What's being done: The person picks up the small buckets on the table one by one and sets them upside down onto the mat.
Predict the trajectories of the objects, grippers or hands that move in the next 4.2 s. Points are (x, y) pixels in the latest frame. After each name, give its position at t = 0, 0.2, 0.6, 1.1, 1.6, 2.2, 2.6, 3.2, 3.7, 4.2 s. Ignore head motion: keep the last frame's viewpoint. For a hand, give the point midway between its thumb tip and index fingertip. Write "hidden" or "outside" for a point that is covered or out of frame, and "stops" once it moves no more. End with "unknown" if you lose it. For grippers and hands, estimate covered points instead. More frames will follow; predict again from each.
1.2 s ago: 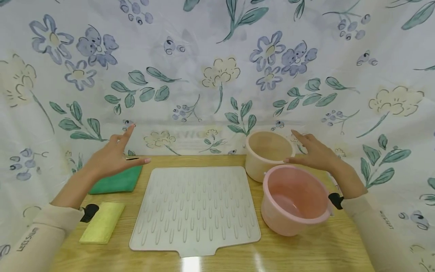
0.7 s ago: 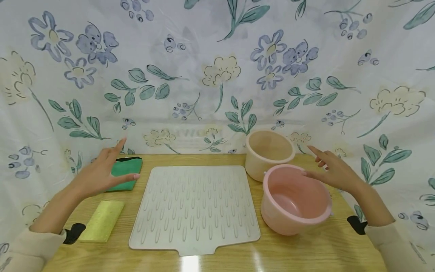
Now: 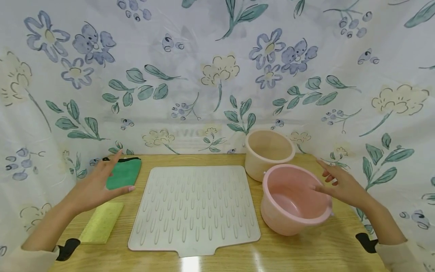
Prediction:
left hand: (121, 169) (121, 172) (120, 180) (126, 188) (131, 202) (134, 212) (136, 217) (137, 222) (140, 224) (139, 227)
right hand: (310, 172) (312, 175) (317, 180) (319, 184) (320, 185) (324, 194) (323, 195) (322, 196) (319, 186) (318, 186)

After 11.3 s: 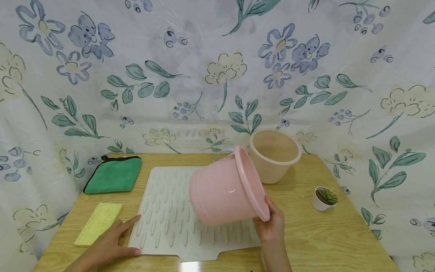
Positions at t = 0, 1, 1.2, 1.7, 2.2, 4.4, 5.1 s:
pink plastic bucket: (228, 189) (216, 193) (216, 193) (216, 194) (214, 197) (202, 206) (190, 196)
left hand: (136, 233) (148, 212) (151, 209) (159, 203) (173, 200) unknown
right hand: (260, 194) (247, 197) (247, 197) (247, 199) (244, 200) (233, 203) (241, 203)

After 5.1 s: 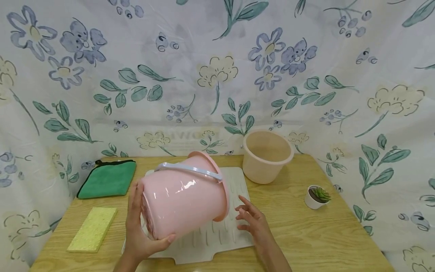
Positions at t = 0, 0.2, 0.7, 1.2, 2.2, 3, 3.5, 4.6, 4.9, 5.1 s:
pink plastic bucket: (184, 196) (176, 195) (163, 196) (156, 196) (148, 205) (155, 200) (158, 197) stops
left hand: (156, 207) (153, 208) (147, 213) (145, 210) (141, 218) (162, 204) (165, 192) (168, 183) stops
right hand: (235, 203) (238, 204) (252, 200) (259, 195) (273, 188) (278, 186) (278, 187) (280, 180) (281, 173) (282, 168)

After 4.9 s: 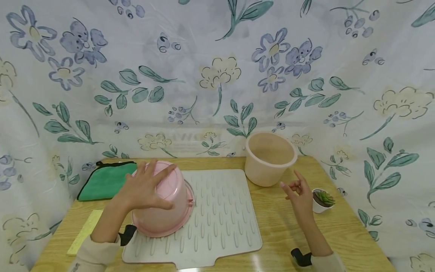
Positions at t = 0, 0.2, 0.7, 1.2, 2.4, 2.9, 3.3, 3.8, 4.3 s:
beige plastic bucket: (270, 159) (270, 159) (270, 159) (270, 159) (270, 158) (272, 160) (274, 162) (275, 164) (274, 167)
right hand: (284, 176) (286, 171) (290, 162) (290, 158) (287, 157) (289, 157) (295, 160) (298, 165) (299, 172)

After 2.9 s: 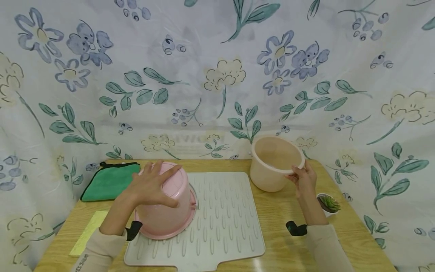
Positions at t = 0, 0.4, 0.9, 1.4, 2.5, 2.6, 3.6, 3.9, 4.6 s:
beige plastic bucket: (276, 163) (279, 165) (280, 168) (279, 171) (273, 179) (273, 179) (268, 185) (268, 186) (266, 190)
right hand: (294, 161) (300, 164) (303, 169) (304, 176) (304, 189) (304, 190) (299, 200) (298, 202) (294, 210)

